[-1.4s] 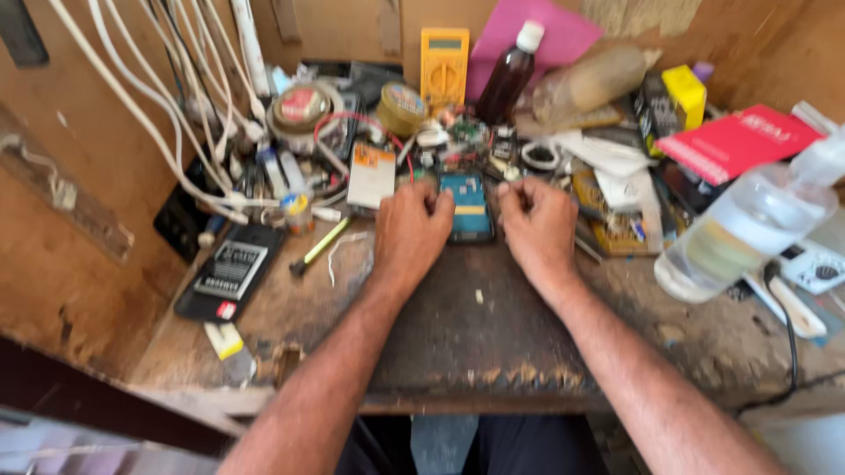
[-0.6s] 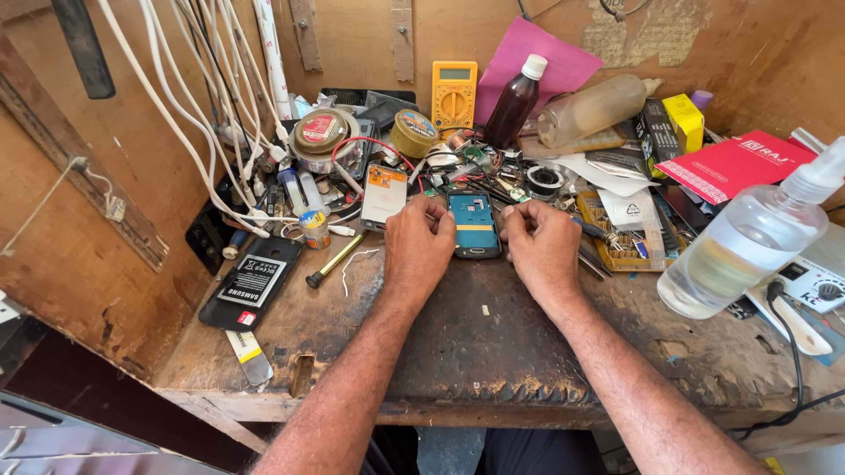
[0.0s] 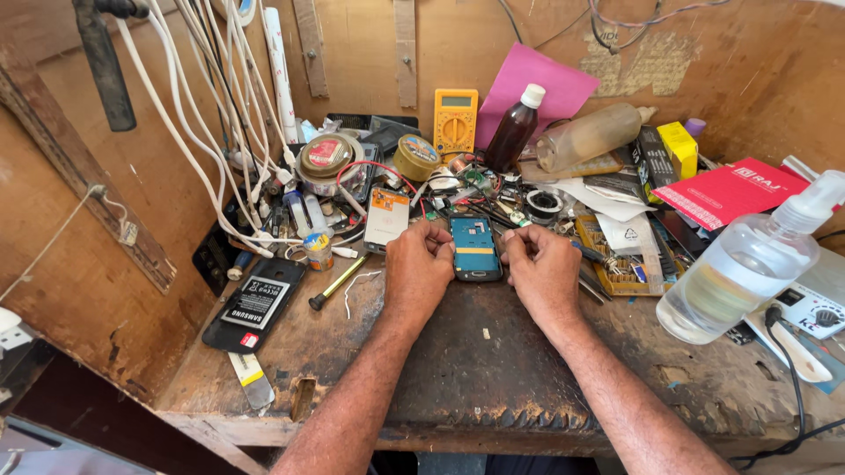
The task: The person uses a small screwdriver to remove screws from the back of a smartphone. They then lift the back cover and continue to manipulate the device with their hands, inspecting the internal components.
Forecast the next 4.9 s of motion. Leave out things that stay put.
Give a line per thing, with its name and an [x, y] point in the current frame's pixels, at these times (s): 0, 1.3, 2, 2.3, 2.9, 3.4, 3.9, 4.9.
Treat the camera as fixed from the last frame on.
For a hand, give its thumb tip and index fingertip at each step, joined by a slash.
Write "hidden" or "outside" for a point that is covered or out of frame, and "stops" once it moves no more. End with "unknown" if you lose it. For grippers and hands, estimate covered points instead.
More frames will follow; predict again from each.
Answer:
teal smartphone with yellow stripe: [474, 249] [475, 240] [477, 241] [477, 245] [480, 250] [479, 248] [457, 229] [472, 232]
left hand: [449, 244]/[447, 242] [457, 242]/[442, 224] [462, 244]/[456, 228] [468, 255]/[461, 237] [470, 261]/[464, 241] [469, 259]/[462, 242] [454, 244]/[438, 230] [456, 241]/[441, 212]
right hand: [509, 233]/[505, 244] [497, 245]/[500, 231] [492, 243]/[491, 244] [484, 248]/[493, 247] [481, 245]/[491, 260] [488, 240]/[493, 256] [485, 247]/[481, 252] [493, 239]/[487, 244]

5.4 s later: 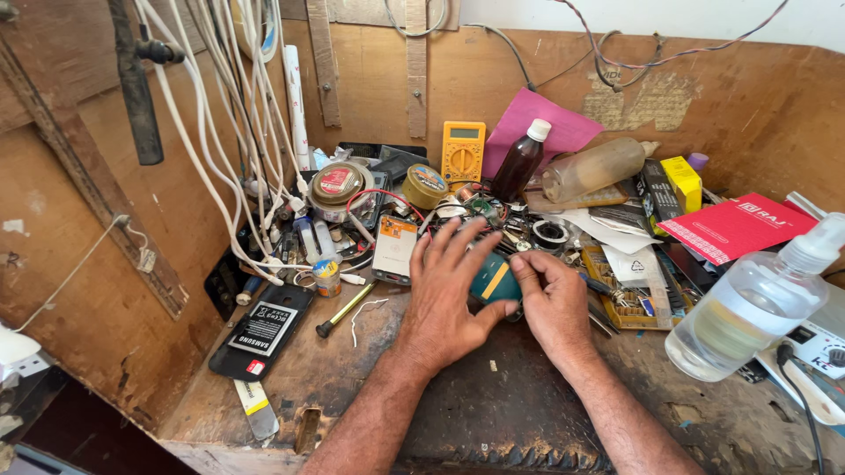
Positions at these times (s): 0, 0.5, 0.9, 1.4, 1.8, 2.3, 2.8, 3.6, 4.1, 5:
teal smartphone with yellow stripe: [486, 274] [481, 290] [478, 293] [473, 298] [463, 294] stops
small blue screwdriver: hidden hidden [528, 276] [536, 282] [525, 288] [534, 272] [536, 292] [508, 280] [509, 288] [518, 296]
left hand: [514, 312]/[494, 234] [504, 328]/[496, 260] [502, 321]/[472, 272] [500, 322]/[472, 275] [490, 304]/[453, 277] [490, 304]/[454, 271] [489, 302]/[448, 261] [488, 307]/[447, 270] stops
right hand: [515, 260]/[511, 260] [510, 266]/[509, 267] [534, 260]/[527, 258] [528, 283]/[544, 281] [526, 279]/[544, 282] [533, 273]/[547, 280] [517, 291]/[516, 279] [516, 283]/[507, 279] [505, 288]/[504, 286] [509, 292]/[513, 293]

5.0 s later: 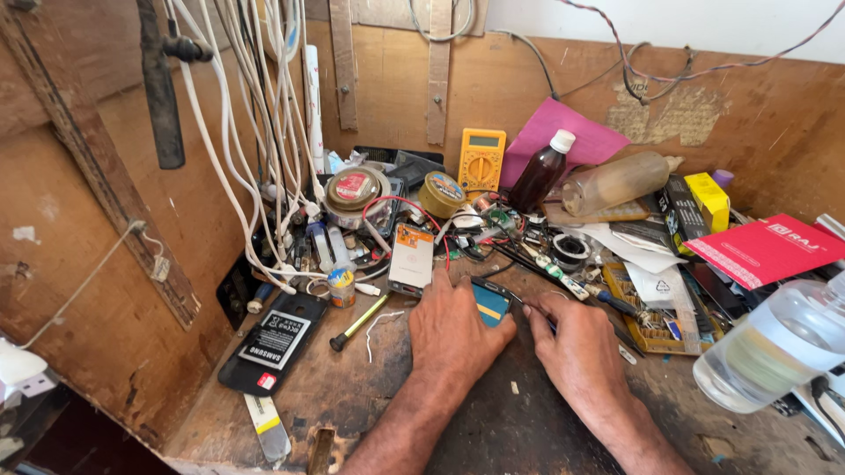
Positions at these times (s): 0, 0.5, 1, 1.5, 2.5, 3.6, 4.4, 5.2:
small blue screwdriver: [539, 315] [533, 307] hidden hidden [557, 299] [563, 259] [543, 259] [533, 258]
left hand: [511, 321]/[467, 290] [511, 322]/[467, 285] [512, 323]/[465, 293] [514, 320]/[467, 289] [508, 318]/[476, 268] [516, 323]/[483, 269] stops
right hand: [530, 311]/[533, 312] [529, 309]/[529, 302] [522, 313]/[523, 313] [522, 315]/[521, 307] [554, 305]/[551, 297] [557, 256]/[566, 235] [534, 260]/[560, 219] [526, 268]/[541, 215]

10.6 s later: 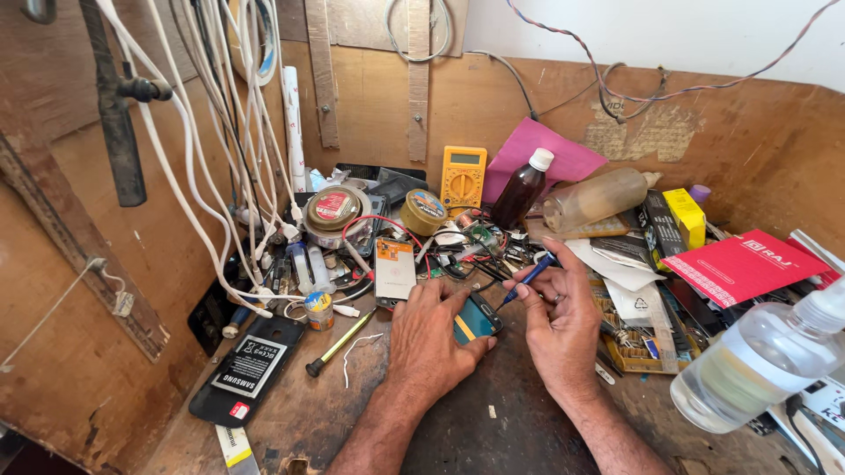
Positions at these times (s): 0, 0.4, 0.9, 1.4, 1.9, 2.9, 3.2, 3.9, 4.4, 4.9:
small blue screwdriver: [526, 280] [518, 282] [515, 280] [511, 280] [512, 277] [520, 276] [518, 277] [508, 276] stops
left hand: [492, 347]/[465, 291] [491, 349]/[464, 290] [491, 348]/[465, 292] [492, 349]/[464, 292] [490, 348]/[465, 292] [493, 354]/[469, 294] [493, 354]/[469, 293] [492, 353]/[468, 296] [491, 356]/[469, 288] [492, 354]/[458, 269]
right hand: [521, 286]/[545, 239] [511, 287]/[533, 240] [508, 287]/[526, 236] [500, 284]/[517, 235] [503, 291]/[521, 235] [513, 284]/[540, 232] [508, 286]/[534, 234] [499, 289]/[514, 235] [501, 288]/[524, 233] [496, 280]/[520, 234]

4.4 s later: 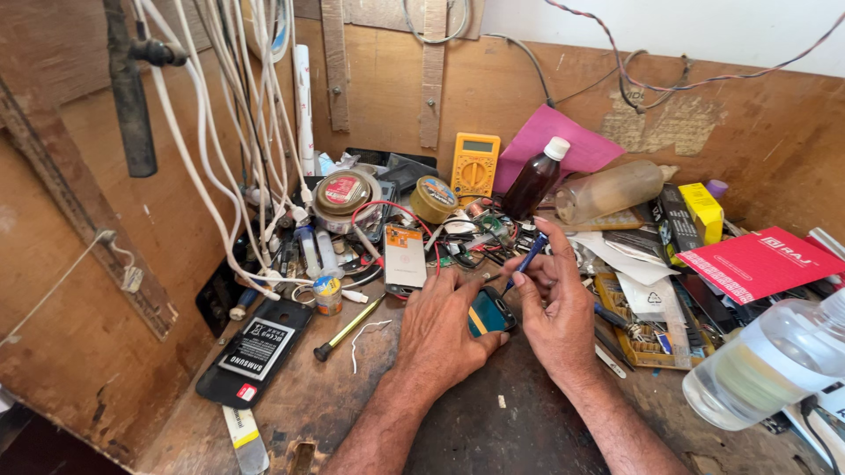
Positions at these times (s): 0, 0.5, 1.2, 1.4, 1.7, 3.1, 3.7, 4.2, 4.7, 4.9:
small blue screwdriver: [524, 265] [524, 267] [523, 266] [529, 265] [573, 267] [560, 267] [548, 271] [542, 272] [559, 276] [553, 272]
left hand: [501, 346]/[481, 277] [502, 344]/[470, 258] [503, 343]/[475, 262] [503, 344]/[474, 264] [504, 339]/[475, 264] [501, 338]/[475, 279] [501, 342]/[477, 278] [499, 344]/[475, 281] [505, 330]/[471, 265] [501, 330]/[470, 261]
right hand: [514, 277]/[539, 222] [509, 270]/[536, 223] [508, 275]/[536, 224] [524, 268]/[543, 220] [572, 268]/[607, 223] [545, 279]/[594, 228] [533, 284]/[576, 229] [529, 281]/[562, 225] [545, 283]/[572, 246] [543, 283]/[554, 272]

